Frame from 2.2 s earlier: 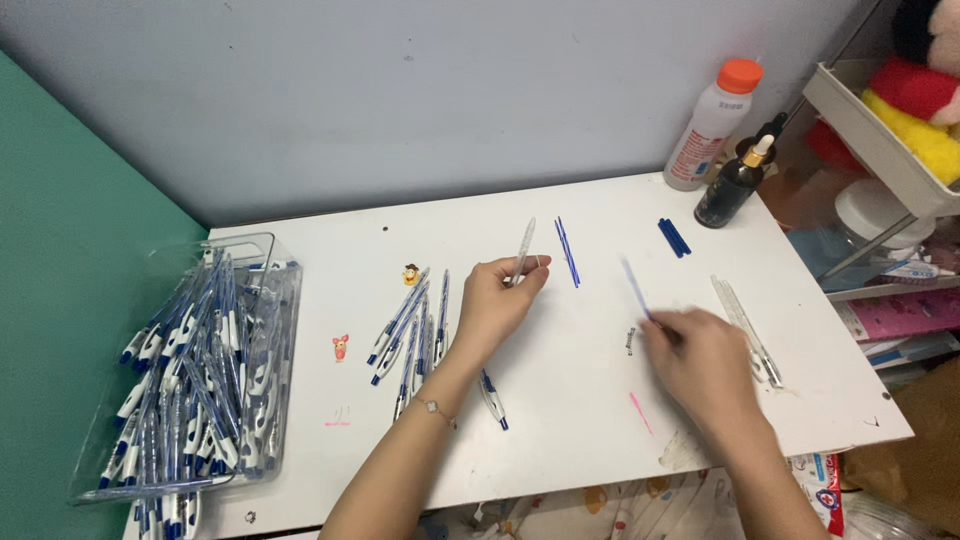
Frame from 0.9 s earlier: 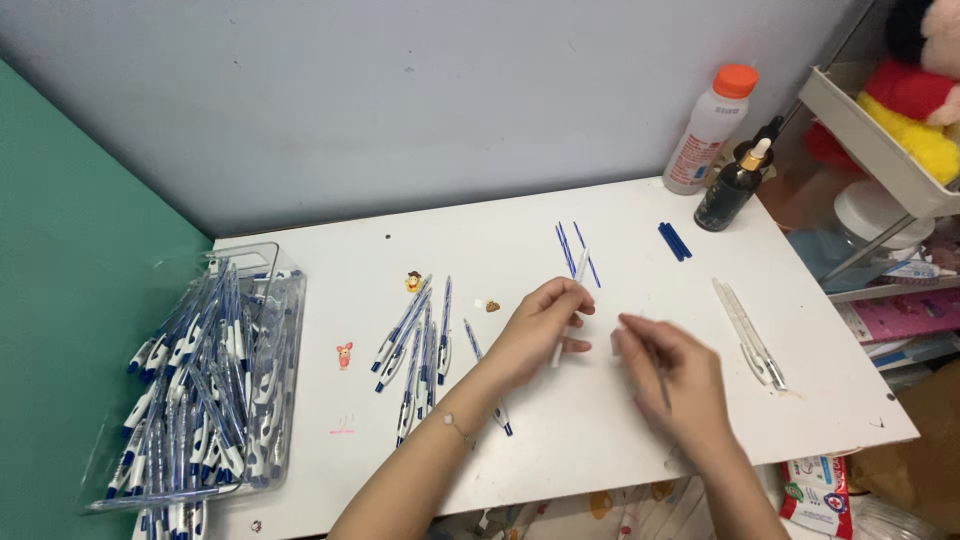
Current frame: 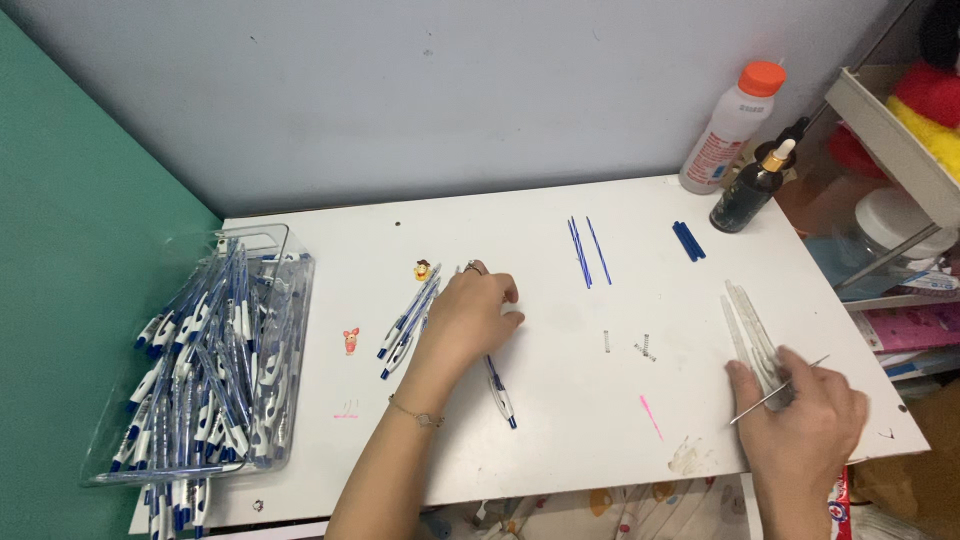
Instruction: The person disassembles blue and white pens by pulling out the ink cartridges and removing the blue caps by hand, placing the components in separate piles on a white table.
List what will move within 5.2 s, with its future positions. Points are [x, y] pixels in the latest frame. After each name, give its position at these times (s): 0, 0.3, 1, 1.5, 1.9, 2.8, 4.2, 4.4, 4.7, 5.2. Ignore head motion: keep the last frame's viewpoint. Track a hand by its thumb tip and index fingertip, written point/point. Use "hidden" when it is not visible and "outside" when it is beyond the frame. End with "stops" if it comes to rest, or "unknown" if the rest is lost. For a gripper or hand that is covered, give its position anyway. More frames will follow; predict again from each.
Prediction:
thin metal pick tool: [777, 391] [785, 377] [660, 254] [665, 267] [662, 270] [683, 263] [776, 255] hidden hidden hidden
blue and white pen (clear barrel): [494, 380] [494, 380] [540, 327] [573, 233] [581, 251] [583, 251] [531, 254] [535, 259] [545, 258] [544, 260]
dark blue pen cap: hidden hidden hidden hidden hidden hidden [689, 203] [696, 204] [701, 229] [694, 236]
left hand: [515, 314]/[510, 303] [529, 306]/[562, 283] [508, 327]/[511, 325] [573, 265]/[584, 237] [584, 276]/[595, 255] [581, 287]/[593, 264] [533, 263]/[536, 253] [539, 268]/[541, 258] [541, 270]/[555, 250] [547, 276]/[545, 265]
right hand: [735, 370]/[778, 352] [752, 357]/[788, 337] [613, 234]/[564, 242] [605, 248]/[600, 242] [602, 250]/[597, 246] [620, 241]/[611, 239] [716, 192]/[712, 198] [721, 215]/[717, 208] [720, 237]/[710, 233] [711, 238]/[710, 234]

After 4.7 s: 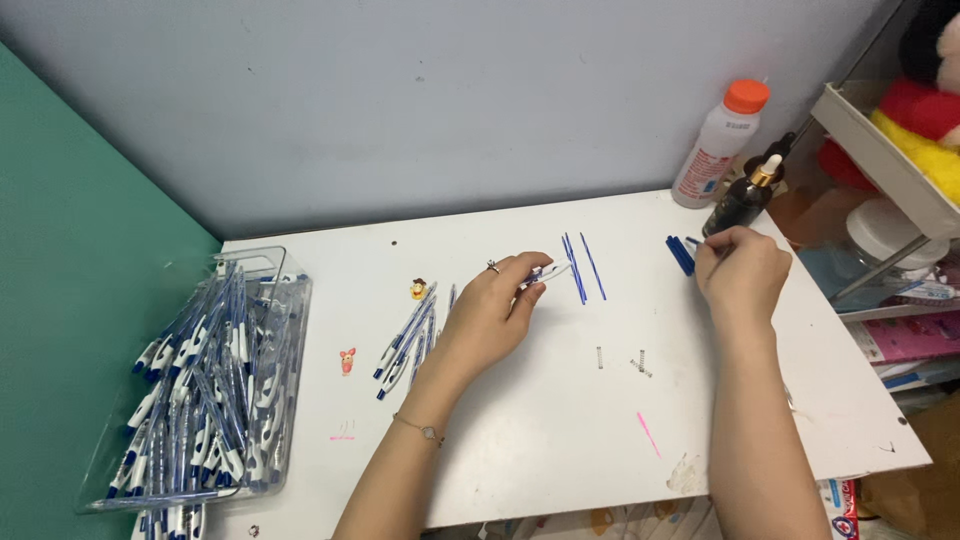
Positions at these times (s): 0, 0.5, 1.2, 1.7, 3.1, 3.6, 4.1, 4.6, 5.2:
thin metal pick tool: hidden hidden [683, 267] [777, 277] hidden [731, 382] [698, 386] [634, 365] [573, 298]
blue ink cartridge: [593, 266] [593, 266] [593, 266] [593, 266] [593, 266] [593, 266] [593, 266] [593, 266] [580, 251]
blue and white pen (clear barrel): [537, 276] [535, 278] [610, 255] [714, 220] [673, 253] [717, 350] [728, 376] stops
blue ink cartridge: hidden hidden [601, 270] [612, 293] [567, 265] [585, 279] [585, 278] [585, 278] [568, 249]
small metal spring: hidden hidden hidden [629, 273] [613, 345] [613, 345] [618, 344] hidden hidden
blue and white pen (clear barrel): [451, 334] [451, 334] [451, 334] [451, 334] [451, 334] [451, 334] [451, 334] [456, 309] [461, 280]
left hand: [535, 288]/[549, 267] [541, 293]/[539, 282] [591, 300]/[600, 294] [593, 320]/[609, 317] [577, 295]/[557, 303] [565, 305]/[579, 296] [584, 350]/[619, 345] [469, 339]/[449, 311] [477, 296]/[467, 297]
right hand: [714, 250]/[705, 247] [706, 251]/[705, 247] [629, 228]/[618, 229] [758, 193]/[736, 192] [662, 271]/[666, 258] [708, 369]/[724, 347] [685, 356]/[687, 336] [617, 369]/[620, 344] [588, 285]/[573, 270]

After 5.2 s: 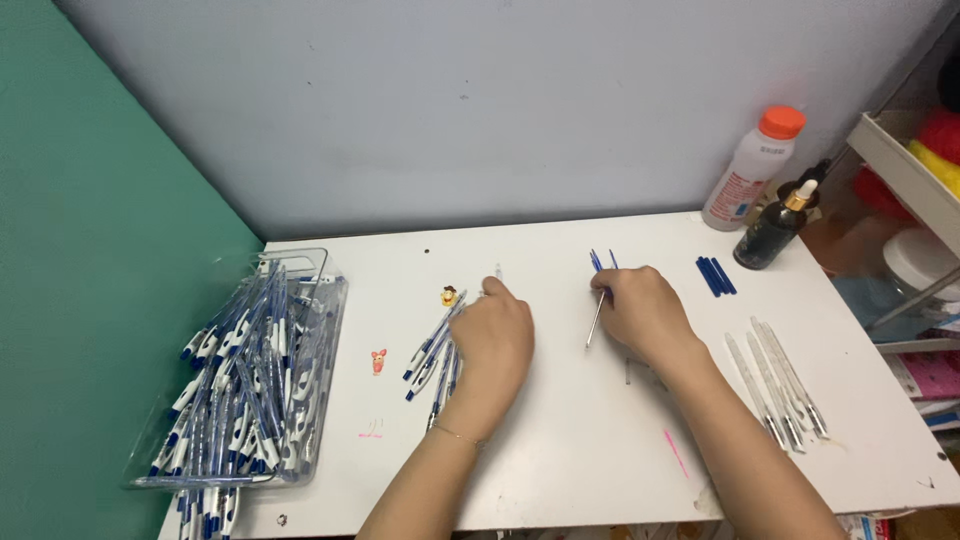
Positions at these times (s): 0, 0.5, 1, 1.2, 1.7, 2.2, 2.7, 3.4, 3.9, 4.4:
thin metal pick tool: [598, 312] [604, 300] [641, 286] [634, 289] [632, 289] [610, 323] [616, 320] [620, 314] [617, 316] [636, 306]
blue and white pen (clear barrel): [497, 285] [553, 312] [552, 274] [551, 274] [556, 282] [527, 258] [460, 236] [475, 238] [439, 245] [406, 243]
dark blue pen cap: hidden hidden hidden hidden hidden hidden [558, 294] [564, 291] [564, 293] [590, 266]
blue ink cartridge: hidden hidden hidden hidden hidden hidden [527, 277] [529, 265] [519, 263] [507, 258]
left hand: [504, 305]/[494, 306] [551, 289]/[555, 294] [559, 272]/[550, 262] [561, 274]/[550, 264] [566, 281]/[555, 271] [537, 254]/[527, 247] [469, 227]/[457, 228] [513, 242]/[512, 239] [481, 232]/[468, 232] [460, 227]/[447, 229]
right hand: [614, 300]/[600, 285] [616, 292]/[606, 282] [602, 273]/[580, 275] [585, 290]/[578, 289] [580, 292]/[575, 293] [568, 313]/[563, 307] [576, 316]/[573, 306] [575, 311]/[577, 302] [576, 315]/[578, 304] [584, 289]/[579, 282]

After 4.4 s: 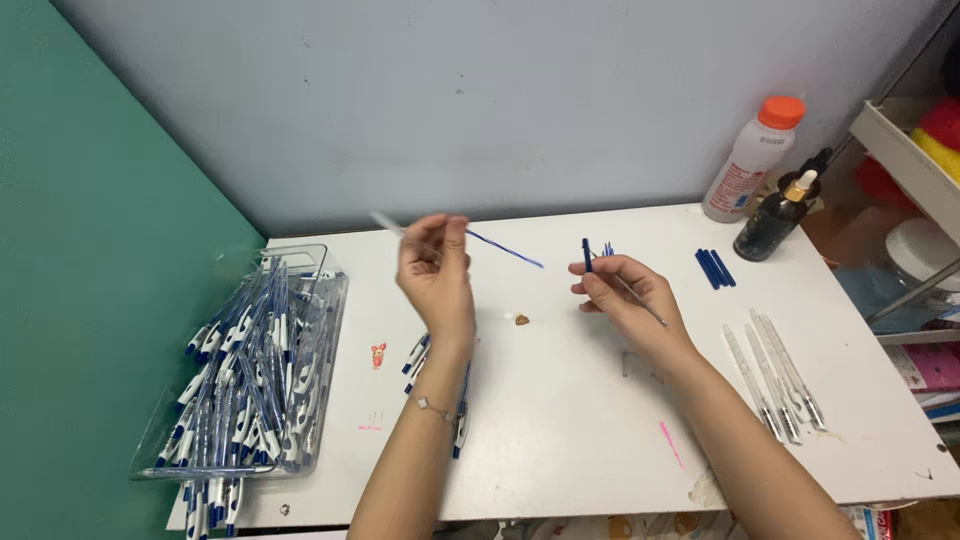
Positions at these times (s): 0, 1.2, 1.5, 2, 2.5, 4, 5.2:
thin metal pick tool: [633, 294] [639, 299] [682, 297] [755, 294] [737, 319] [782, 365] hidden
blue and white pen (clear barrel): [402, 234] [625, 330] [621, 314] [623, 319] [621, 290] [775, 350] hidden
dark blue pen cap: [586, 255] [627, 275] [706, 283] [745, 268] [732, 259] [732, 259] [722, 256]
blue ink cartridge: [502, 247] [613, 276] [613, 276] [613, 276] [613, 276] [613, 276] hidden
left hand: [456, 218]/[444, 220] [631, 362]/[614, 347] [597, 329]/[602, 331] [600, 331]/[612, 324] [620, 306]/[635, 304] [602, 329]/[598, 311] [595, 340]/[599, 328]
right hand: [581, 279]/[577, 271] [632, 291]/[638, 286] [719, 310]/[722, 309] [757, 282]/[761, 285] [699, 307]/[701, 290] [753, 363]/[782, 332] [712, 278]/[719, 260]

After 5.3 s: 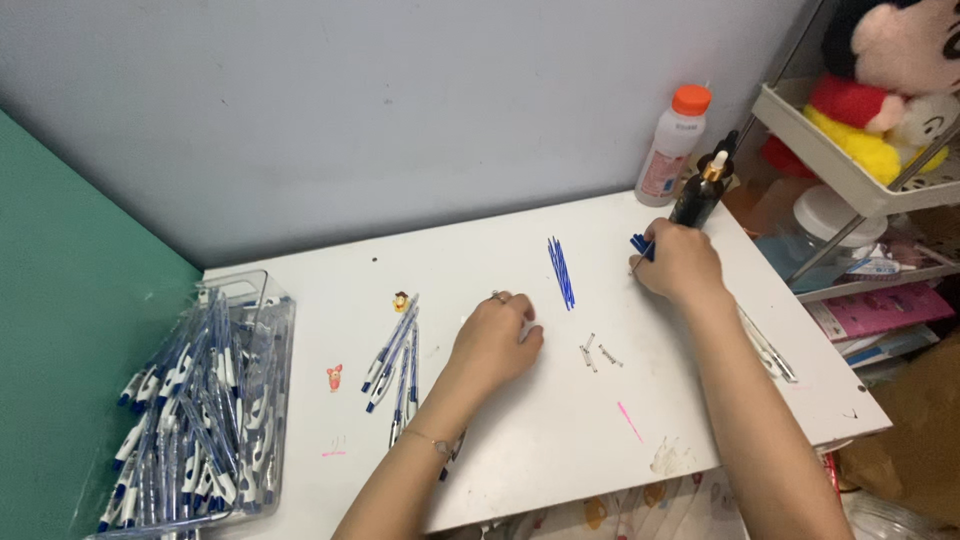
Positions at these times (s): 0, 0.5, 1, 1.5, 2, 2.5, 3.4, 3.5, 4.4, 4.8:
thin metal pick tool: hidden [629, 256] [593, 256] [543, 257] [543, 256] [540, 260] [559, 291] [558, 293] [568, 288] [579, 285]
blue and white pen (clear barrel): hidden hidden [473, 386] [479, 277] [485, 284] [487, 286] [429, 260] [408, 258] [439, 246] [444, 257]
blue ink cartridge: hidden hidden hidden hidden hidden hidden hidden [477, 281] [481, 264] [502, 270]
left hand: [532, 329]/[528, 319] [496, 384]/[483, 357] [492, 326]/[486, 329] [447, 244]/[450, 233] [454, 243]/[457, 233] [459, 246]/[462, 236] [381, 238]/[380, 219] [354, 237]/[353, 218] [463, 243]/[455, 224] [477, 252]/[459, 238]
right hand: [641, 261]/[649, 239] [642, 258]/[649, 241] [589, 182]/[577, 189] [511, 262]/[502, 271] [532, 252]/[517, 273] [525, 261]/[515, 277] [507, 292]/[500, 289] [511, 294]/[503, 295] [522, 291]/[514, 292] [531, 288]/[527, 288]

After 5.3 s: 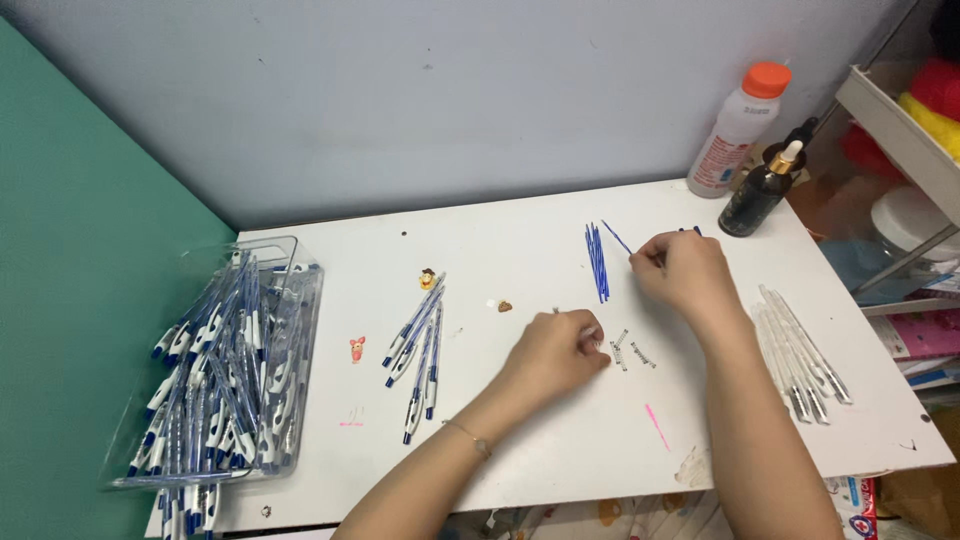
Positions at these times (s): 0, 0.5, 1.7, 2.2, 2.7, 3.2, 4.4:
thin metal pick tool: hidden hidden [626, 270] [619, 268] [640, 262] [661, 255] [763, 400]
blue and white pen (clear barrel): hidden hidden hidden [514, 345] [533, 334] [552, 324] [748, 347]
dark blue pen cap: hidden hidden [607, 303] [603, 304] [579, 299] [658, 232] [671, 249]
blue ink cartridge: [618, 240] [613, 242] [609, 256] [608, 257] [599, 258] stops
left hand: [597, 362]/[597, 344] [608, 354]/[596, 341] [603, 319]/[584, 320] [594, 317]/[586, 321] [581, 286]/[575, 293] [550, 268]/[568, 260] [497, 301]/[492, 277]
right hand: [641, 262]/[641, 261] [628, 259]/[630, 258] [623, 267]/[623, 260] [616, 265]/[615, 258] [595, 249]/[592, 257] [649, 247]/[664, 237] [753, 383]/[754, 372]

